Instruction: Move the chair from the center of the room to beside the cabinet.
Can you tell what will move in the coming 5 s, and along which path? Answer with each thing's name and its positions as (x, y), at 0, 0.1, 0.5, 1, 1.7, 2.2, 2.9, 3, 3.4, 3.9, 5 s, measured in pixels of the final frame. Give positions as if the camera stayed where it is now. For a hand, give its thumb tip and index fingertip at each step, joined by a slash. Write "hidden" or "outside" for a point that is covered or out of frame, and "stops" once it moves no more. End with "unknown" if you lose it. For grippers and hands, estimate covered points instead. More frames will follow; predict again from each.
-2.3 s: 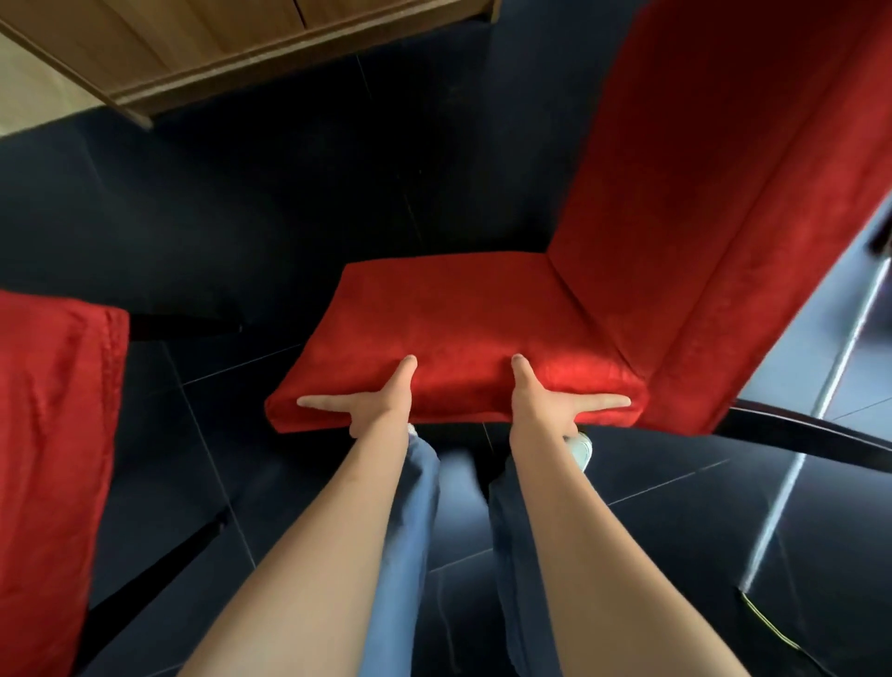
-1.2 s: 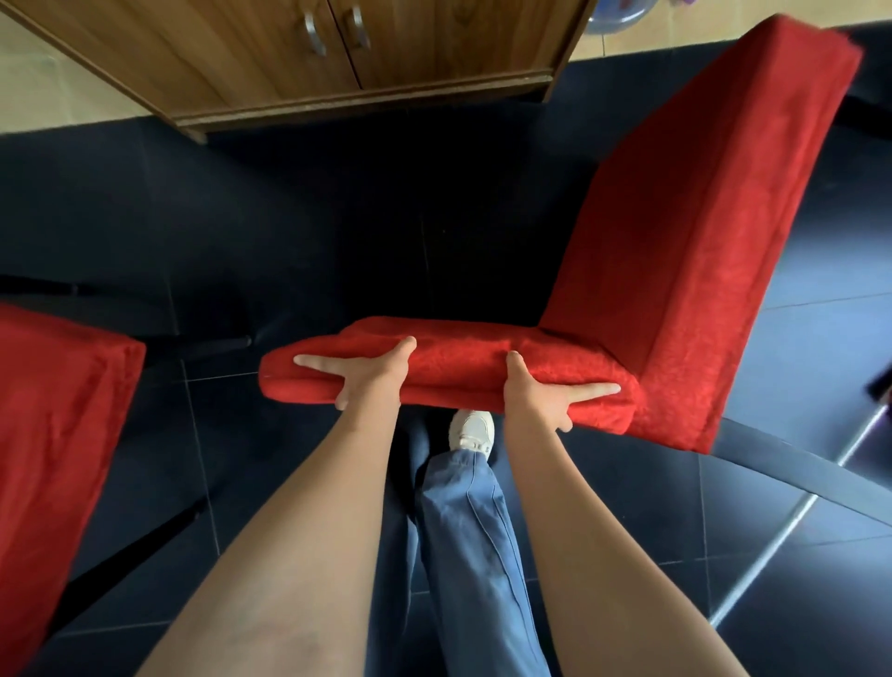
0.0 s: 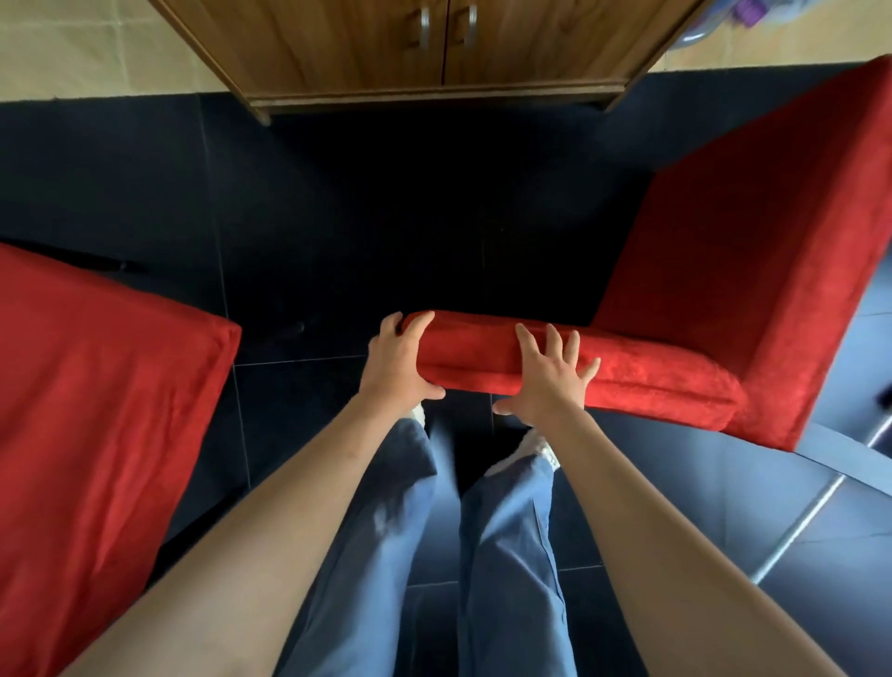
red fabric-covered chair: (676, 342) (674, 344) (668, 346) (683, 350) (684, 350) (689, 352) (774, 332) (793, 330) outside outside outside
left hand: (442, 394)/(429, 312) (444, 393)/(434, 316) (432, 393)/(427, 320) (429, 384)/(432, 325) (437, 389)/(427, 329) (437, 388)/(427, 336) (481, 375)/(453, 323) (492, 378)/(465, 325) (565, 365)/(536, 287) (671, 390)/(679, 309) outside
right hand: (496, 403)/(524, 320) (491, 397)/(520, 317) (502, 403)/(518, 319) (521, 391)/(529, 349) (508, 401)/(532, 355) (524, 399)/(549, 351) (571, 372)/(607, 330) (584, 373)/(622, 330) (658, 372)/(711, 327) (790, 397)/(857, 352) outside

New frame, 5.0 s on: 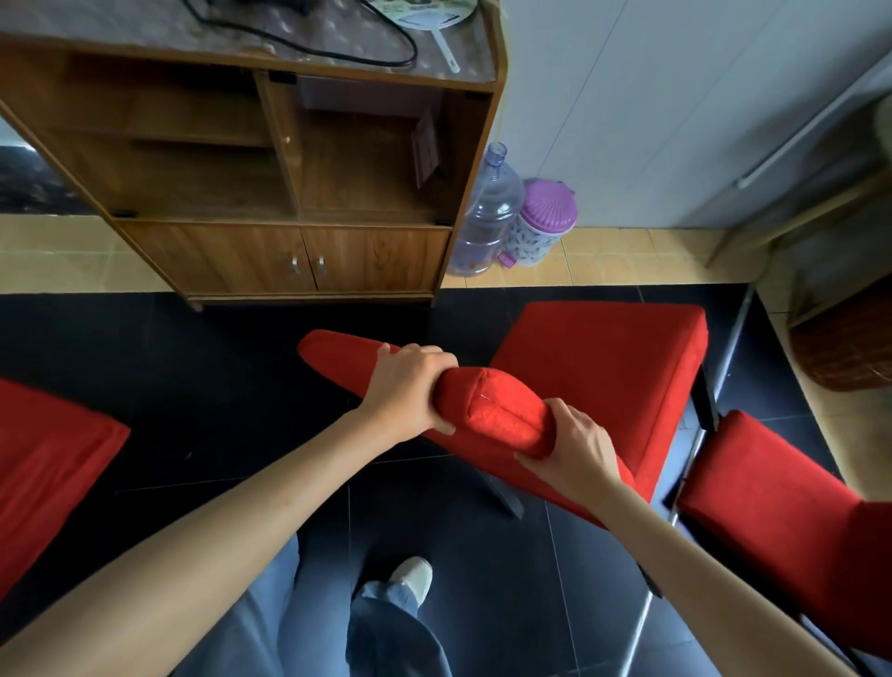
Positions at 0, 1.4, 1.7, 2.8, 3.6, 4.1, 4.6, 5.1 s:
red fabric-covered chair: (551, 405) (686, 471) (705, 493) (710, 549) (610, 506) (525, 476) (477, 467) (501, 503)
left hand: (460, 432)/(457, 378) (573, 481)/(608, 412) (602, 510)/(645, 431) (595, 495)/(636, 450) (489, 465)/(527, 426) (405, 443)/(445, 404) (384, 470)/(437, 399) (529, 607)/(580, 526)
right hand: (517, 451)/(540, 412) (692, 575)/(802, 478) (732, 603)/(800, 514) outside/(827, 656) (615, 674)/(686, 606) (527, 646)/(604, 573) (496, 641)/(604, 587) outside

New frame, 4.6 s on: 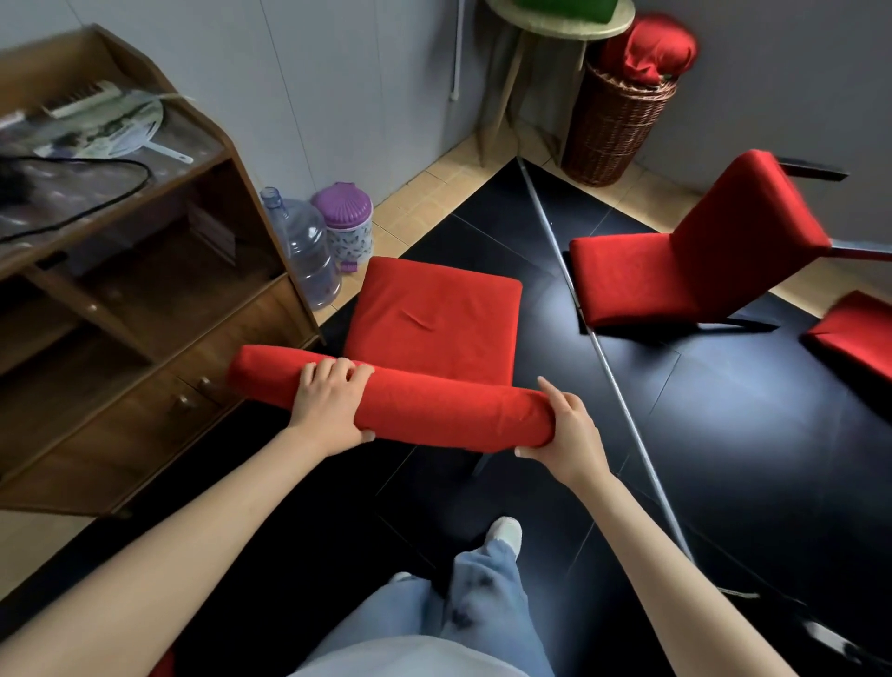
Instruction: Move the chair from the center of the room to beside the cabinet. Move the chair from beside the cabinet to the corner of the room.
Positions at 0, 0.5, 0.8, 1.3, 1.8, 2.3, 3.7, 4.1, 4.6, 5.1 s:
red fabric-covered chair: (425, 380) (447, 378) (375, 392) (375, 392) (375, 392) (375, 392) hidden hidden hidden hidden
left hand: (375, 433)/(369, 366) (504, 412)/(496, 353) (628, 381)/(616, 341) (727, 332)/(710, 302) (723, 248)/(709, 231) (726, 221)/(710, 211) (635, 323)/(612, 314) (635, 308)/(605, 321) stops
right hand: (515, 455)/(540, 376) (594, 450)/(643, 390) (692, 436)/(743, 388) (779, 372)/(814, 337) (783, 285)/(807, 265) (775, 242)/(788, 233) (657, 307)/(683, 304) (666, 305)/(697, 316) stops

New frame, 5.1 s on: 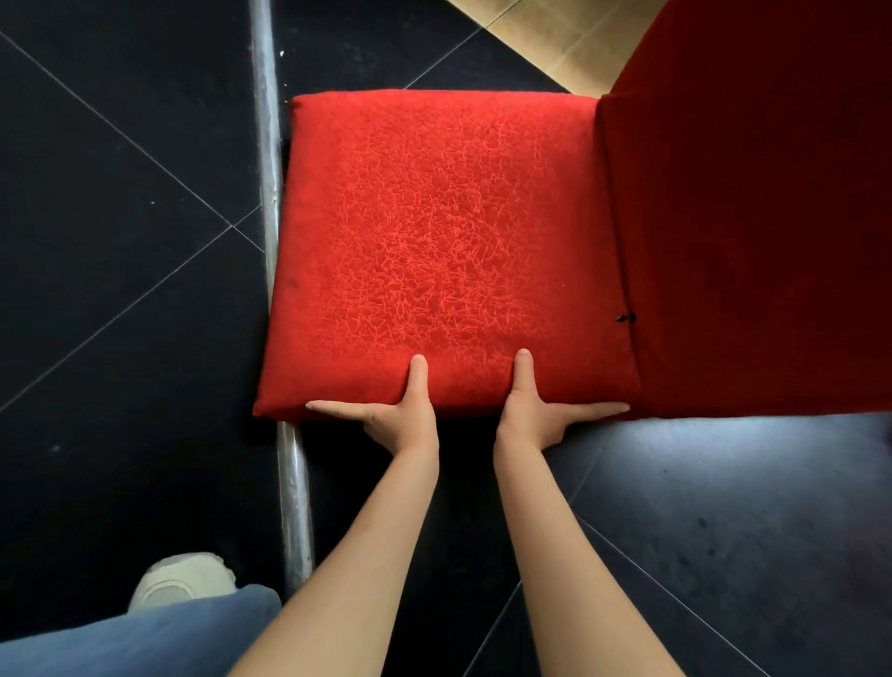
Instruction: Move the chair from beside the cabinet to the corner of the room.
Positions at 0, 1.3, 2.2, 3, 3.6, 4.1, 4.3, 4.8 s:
red fabric-covered chair: (620, 251) (622, 245) (670, 211) (696, 109) (677, 64) (773, 32) (796, 26) (811, 20)
left hand: (421, 355)/(314, 405) (363, 341)/(209, 409) (248, 216)/outside (154, 27)/outside outside outside outside outside
right hand: (521, 347)/(621, 407) (503, 334)/(642, 412) (458, 246)/(689, 405) (400, 141)/(648, 347) (319, 70)/(537, 350) outside/(733, 150) outside/(779, 104) outside/(812, 37)

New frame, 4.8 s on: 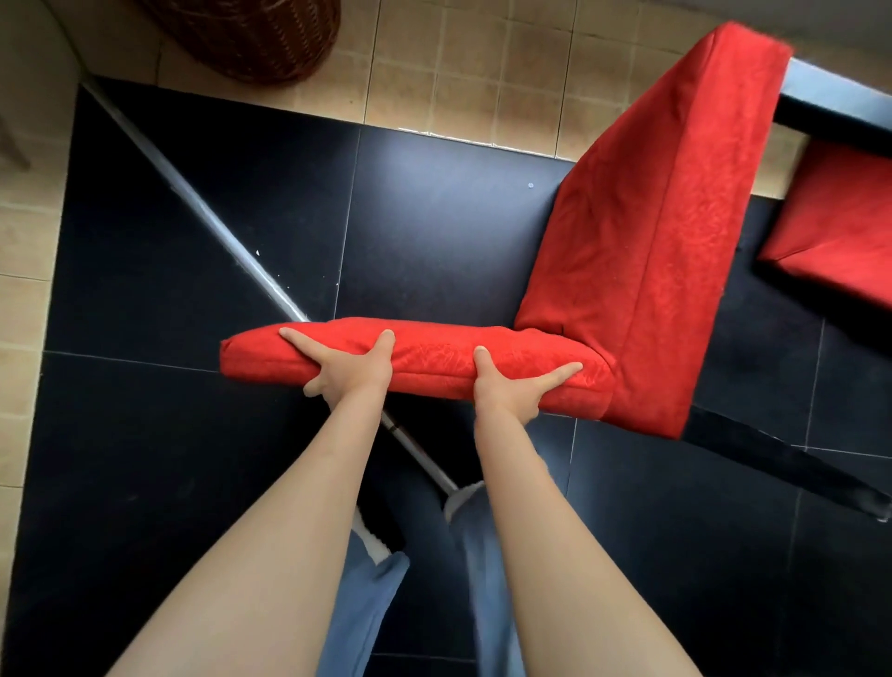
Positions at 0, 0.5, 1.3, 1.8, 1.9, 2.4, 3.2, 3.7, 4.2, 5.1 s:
red fabric-covered chair: (574, 339) (580, 324) (544, 317) (531, 314) (528, 312) (526, 316) (528, 315) (515, 311) (506, 315) (529, 299)
left hand: (388, 328)/(280, 331) (388, 321)/(280, 324) (314, 383)/(302, 309) (318, 382)/(297, 314) (315, 387)/(297, 316) (309, 388)/(296, 314) (296, 376)/(287, 312) (304, 377)/(277, 307) (296, 372)/(268, 317) (194, 321)/(134, 231)
right hand: (475, 345)/(574, 368) (472, 371)/(579, 362) (371, 391)/(398, 309) (376, 397)/(397, 315) (375, 396)/(398, 316) (379, 397)/(401, 316) (375, 385)/(412, 334) (369, 385)/(409, 300) (374, 372)/(417, 327) (325, 325)/(388, 282)

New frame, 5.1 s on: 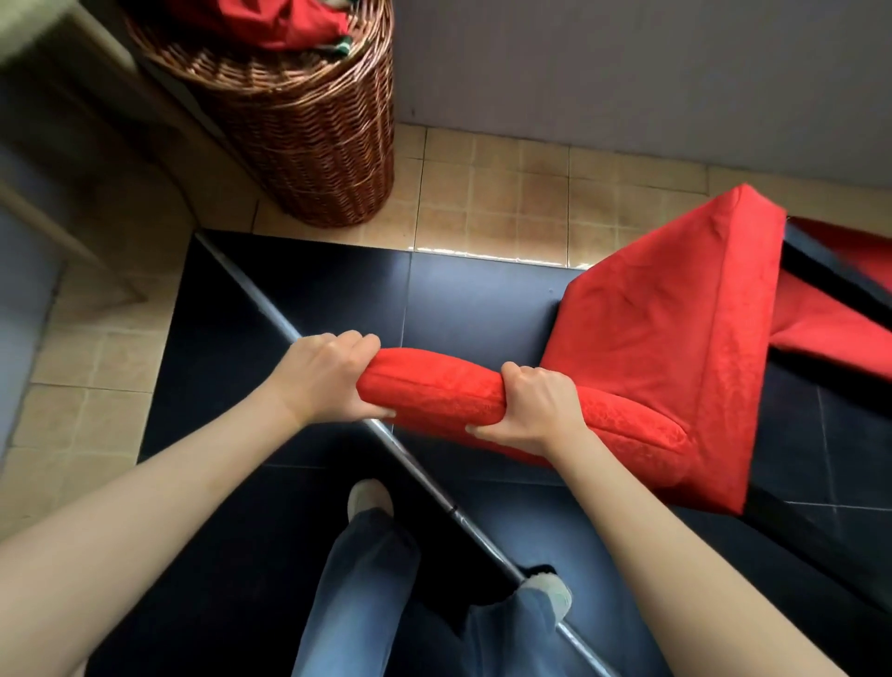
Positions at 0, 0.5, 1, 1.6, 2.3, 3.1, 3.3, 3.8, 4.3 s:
red fabric-covered chair: (620, 398) (697, 414) (798, 446) outside outside outside outside outside outside
left hand: (385, 425)/(354, 367) (470, 408)/(432, 302) (574, 450)/(569, 333) (813, 582)/(818, 423) (792, 611)/(792, 460) outside outside outside outside
right hand: (465, 421)/(509, 389) (537, 423)/(586, 395) (648, 462)/(722, 436) (821, 558)/outside (881, 621)/outside outside outside outside outside

